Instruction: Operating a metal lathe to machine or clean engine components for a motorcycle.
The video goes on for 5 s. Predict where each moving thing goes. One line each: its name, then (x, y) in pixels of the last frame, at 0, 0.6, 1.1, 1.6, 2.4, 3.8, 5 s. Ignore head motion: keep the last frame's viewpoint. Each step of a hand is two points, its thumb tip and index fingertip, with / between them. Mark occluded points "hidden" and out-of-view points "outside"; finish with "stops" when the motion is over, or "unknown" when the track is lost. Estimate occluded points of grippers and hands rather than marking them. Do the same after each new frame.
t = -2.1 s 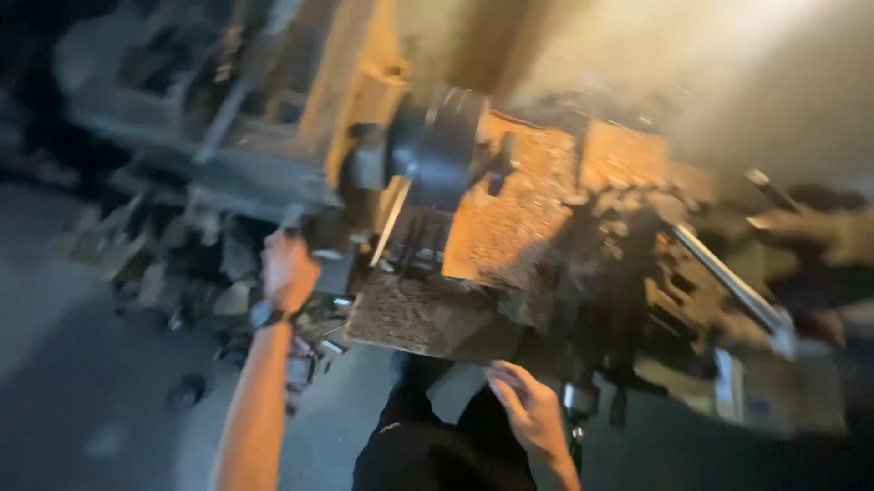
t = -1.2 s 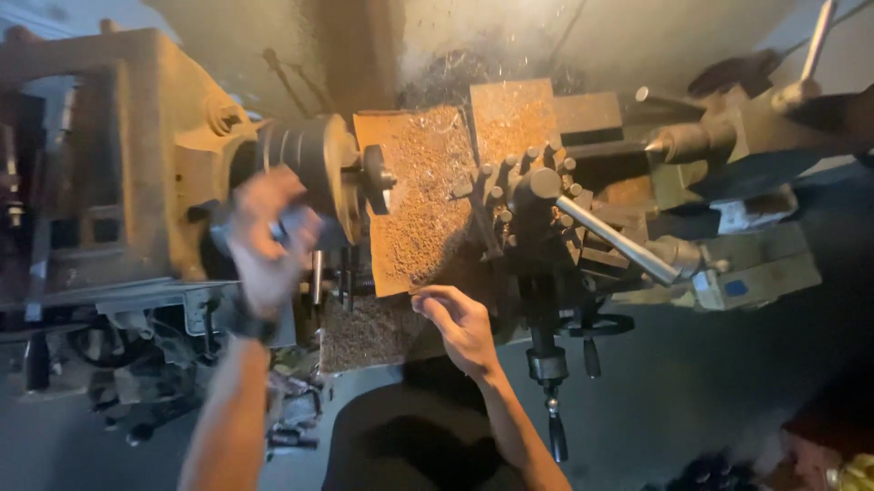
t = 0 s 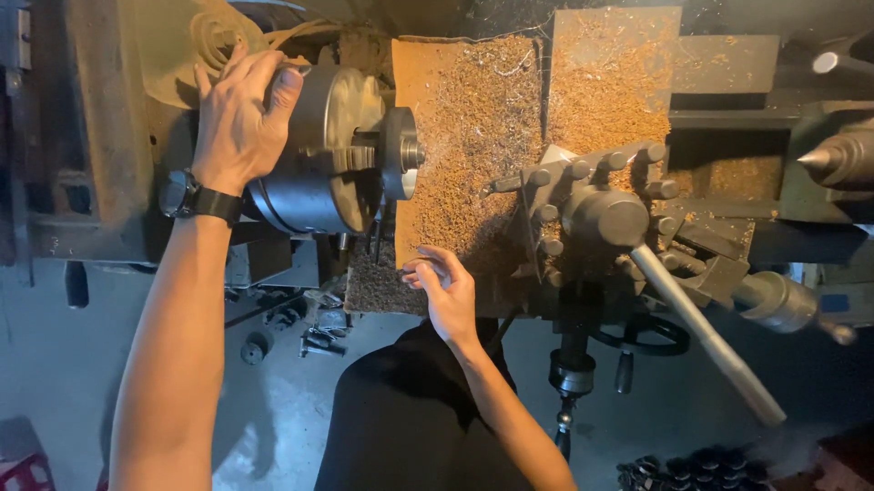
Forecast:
left hand: (299, 83)/(286, 63) (267, 78)/(265, 71) (272, 83)/(266, 82) (266, 84)/(259, 75) (270, 88)/(267, 81) (268, 97)/(270, 91) (261, 83)/(259, 73)
right hand: (420, 267)/(417, 249) (431, 217)/(435, 202) (528, 279)/(522, 269) (552, 110)/(529, 41) outside (604, 175)/(593, 174) outside

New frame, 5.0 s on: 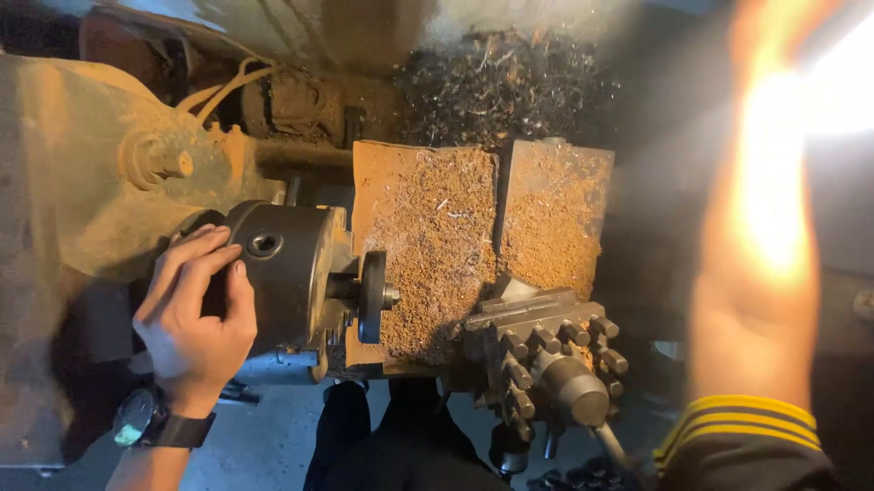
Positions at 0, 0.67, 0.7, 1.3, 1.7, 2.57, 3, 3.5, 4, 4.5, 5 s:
steel wrench: hidden hidden hidden hidden hidden hidden hidden hidden (367, 400) (368, 320) (380, 289)
black carriage handwheel: (568, 413) (568, 413) (568, 413) (578, 416) (546, 380) (569, 408) stops
left hand: (235, 259)/(233, 251) (245, 251)/(243, 250) (238, 245)/(238, 245) outside outside outside/(491, 487) (334, 484)/(334, 469) (203, 483)/(205, 469) (255, 435)/(224, 411) (287, 358)/(219, 289) (280, 359)/(217, 291)
right hand: (637, 82)/(636, 46) (644, 451)/(675, 397) outside/(679, 445) (579, 433)/(576, 433) (564, 417)/(559, 417) (566, 455)/(562, 438) (354, 455)/(347, 445) (340, 306)/(347, 304) (352, 428)/(348, 427) (370, 349)/(369, 339) (368, 292)/(366, 282)

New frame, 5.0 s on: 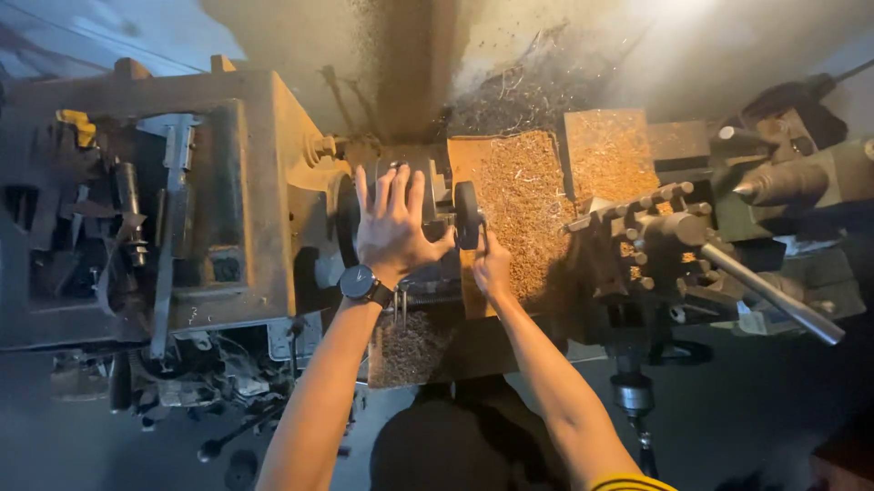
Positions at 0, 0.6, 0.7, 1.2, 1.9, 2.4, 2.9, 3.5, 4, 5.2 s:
right hand: (476, 242)/(473, 236) (425, 314)/(434, 305) (418, 305)/(423, 297) (478, 305)/(473, 298) (485, 210)/(479, 208) (484, 214)/(477, 210) (484, 214)/(477, 206) (485, 215)/(481, 204) (483, 217)/(479, 204) (477, 219)/(468, 207)

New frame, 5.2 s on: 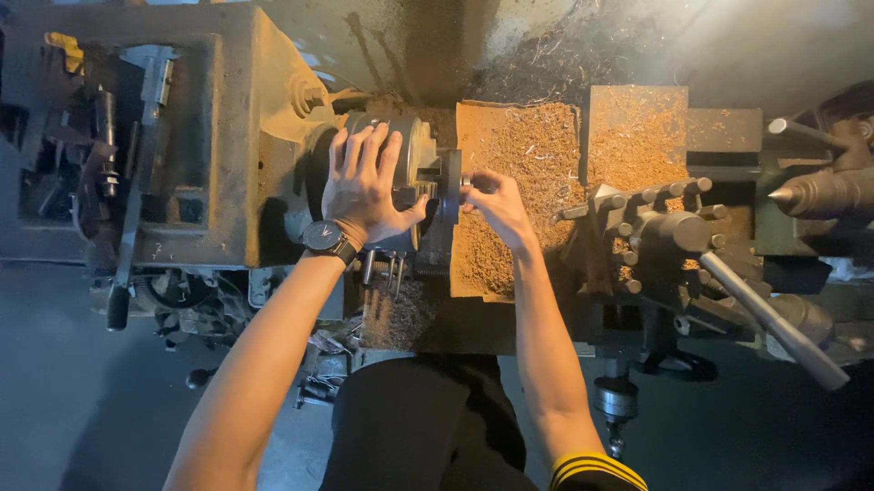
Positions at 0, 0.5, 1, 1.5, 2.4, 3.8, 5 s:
machined steel clutch drum: (451, 187) (451, 187) (451, 187) (451, 187) (451, 187) (301, 475) outside
steel arbor nut: (467, 188) (482, 215) (325, 248) (152, 142) (158, 151) hidden hidden
left hand: (422, 201)/(394, 134) (424, 202)/(393, 134) (333, 331)/(307, 309) (214, 382)/(204, 367) (388, 331)/(387, 312) outside/(299, 447) outside
right hand: (466, 191)/(461, 177) (491, 215)/(484, 202) (356, 244)/(362, 209) (181, 147)/(188, 122) (487, 225)/(511, 202) (287, 444)/(255, 411) outside

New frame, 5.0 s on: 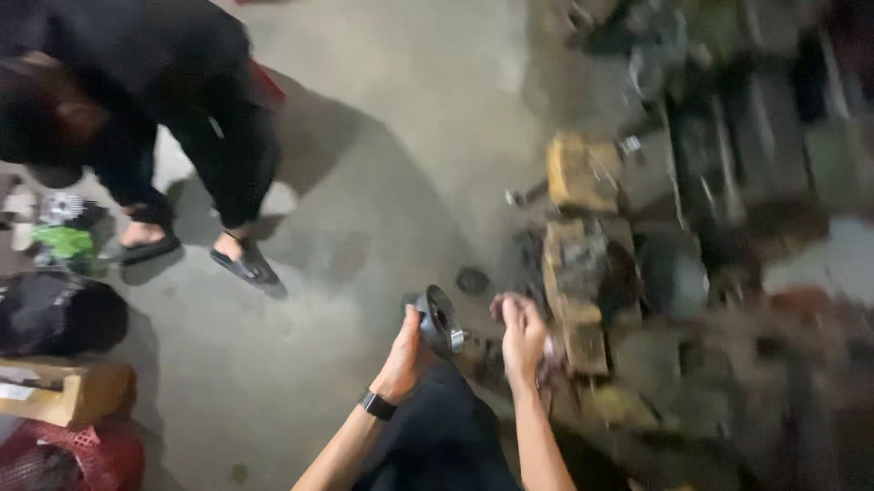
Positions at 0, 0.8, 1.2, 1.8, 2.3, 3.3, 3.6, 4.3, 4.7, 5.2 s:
machined steel clutch drum: (436, 321) outside outside outside outside hidden hidden hidden hidden hidden
left hand: (406, 303)/(439, 298) outside outside outside outside outside outside outside outside (403, 167)/(408, 173)
right hand: (516, 297)/(508, 292) outside outside outside outside outside outside outside outside/(311, 1) (376, 179)/(379, 181)

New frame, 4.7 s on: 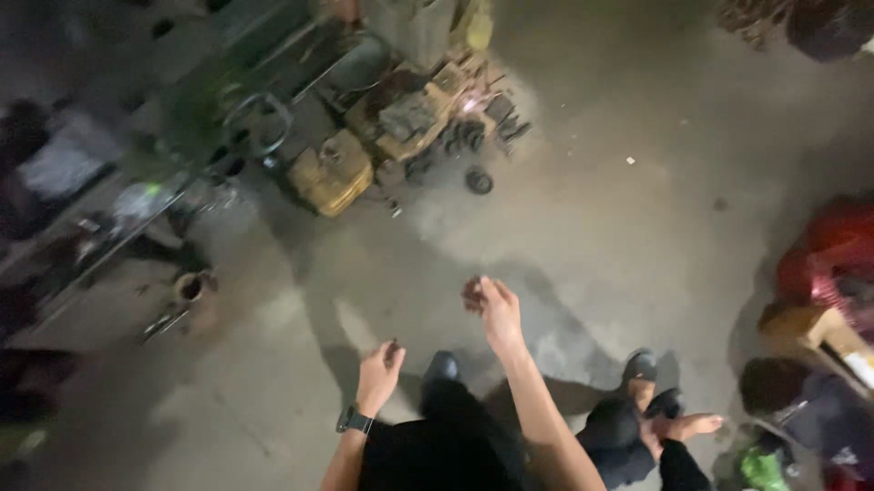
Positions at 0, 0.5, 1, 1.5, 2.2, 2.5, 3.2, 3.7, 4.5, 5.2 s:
dark round clutch drum: (478, 180) (478, 180) (478, 180) (478, 180) (483, 178) (504, 176) (503, 173) (531, 108) outside outside
left hand: (399, 349)/(388, 339) (499, 142)/(495, 144) (525, 65)/(520, 70) (501, 162)/(499, 164) (493, 208)/(488, 214) (487, 193)/(482, 198) (487, 207)/(483, 214) (537, 139)/(531, 141) outside outside
right hand: (486, 279)/(471, 280) (523, 154)/(518, 160) (558, 68)/(554, 76) (509, 139)/(503, 141) (495, 183)/(484, 183) (512, 179)/(500, 174) (511, 181)/(486, 169) (535, 99)/(518, 117) outside outside

